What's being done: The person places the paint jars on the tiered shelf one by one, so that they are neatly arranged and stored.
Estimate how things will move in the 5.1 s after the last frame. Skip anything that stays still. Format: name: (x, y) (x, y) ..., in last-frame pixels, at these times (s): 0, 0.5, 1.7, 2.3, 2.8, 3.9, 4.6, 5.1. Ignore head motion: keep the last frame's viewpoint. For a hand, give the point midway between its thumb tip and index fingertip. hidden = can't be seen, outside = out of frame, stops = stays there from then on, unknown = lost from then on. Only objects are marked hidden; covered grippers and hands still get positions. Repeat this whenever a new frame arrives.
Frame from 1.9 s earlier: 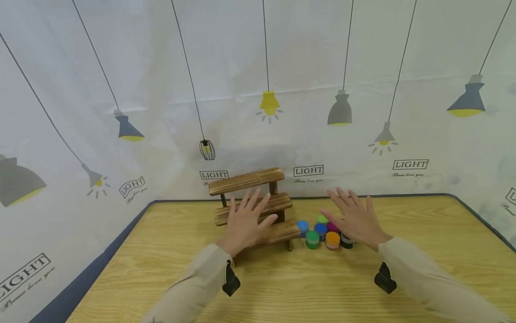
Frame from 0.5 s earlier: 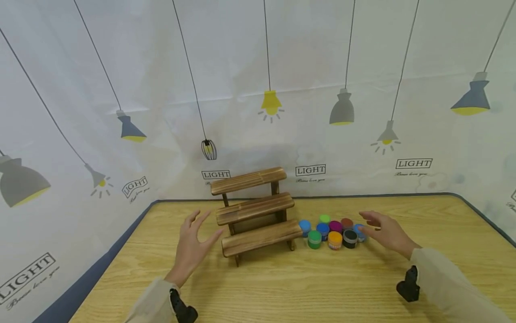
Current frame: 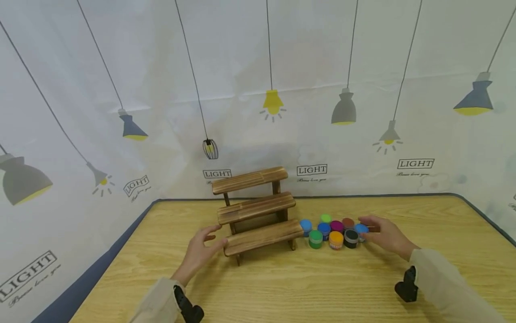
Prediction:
light blue paint jar: (361, 232) (362, 232) (367, 226) (349, 214) (313, 209) (237, 185) (229, 179) (228, 179)
right hand: (354, 223) (354, 227) (358, 221) (342, 210) (308, 205) (236, 184) (229, 177) (228, 177)

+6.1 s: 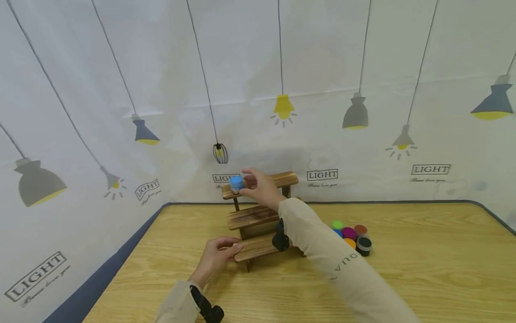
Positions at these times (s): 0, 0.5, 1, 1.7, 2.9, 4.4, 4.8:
right hand: (242, 179) (263, 183) (304, 200) (348, 219) (357, 237) (358, 242) (361, 236)

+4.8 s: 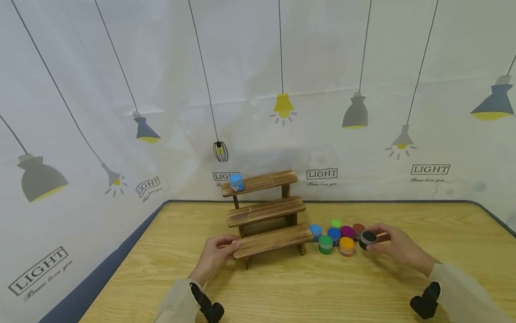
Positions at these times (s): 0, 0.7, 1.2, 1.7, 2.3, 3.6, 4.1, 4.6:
black paint jar: (368, 240) (357, 233) (336, 221) (310, 211) (277, 194) (259, 178) stops
right hand: (359, 235) (351, 225) (332, 217) (308, 208) (276, 192) (259, 176) stops

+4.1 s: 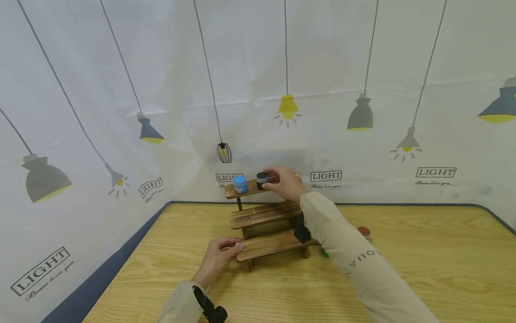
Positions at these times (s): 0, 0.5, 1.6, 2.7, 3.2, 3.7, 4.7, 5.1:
right hand: (263, 178) (263, 178) (273, 173) (329, 206) (351, 216) (362, 222) (355, 231) (355, 231)

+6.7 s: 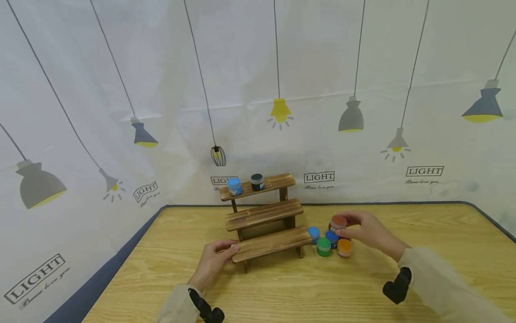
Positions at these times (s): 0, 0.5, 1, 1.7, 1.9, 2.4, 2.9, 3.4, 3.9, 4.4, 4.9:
reddish-brown paint jar: (338, 223) (314, 209) (296, 194) (285, 176) (283, 175) stops
right hand: (332, 220) (310, 209) (292, 195) (282, 177) (280, 177) (277, 176) (277, 176) (280, 174) (288, 174) (305, 186) (329, 206)

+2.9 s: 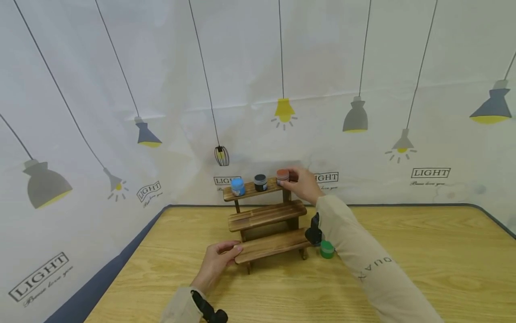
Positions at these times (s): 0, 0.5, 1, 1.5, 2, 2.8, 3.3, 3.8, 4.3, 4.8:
right hand: (280, 177) (284, 175) (291, 174) (309, 187) (333, 208) (343, 238) (343, 243) (345, 245) stops

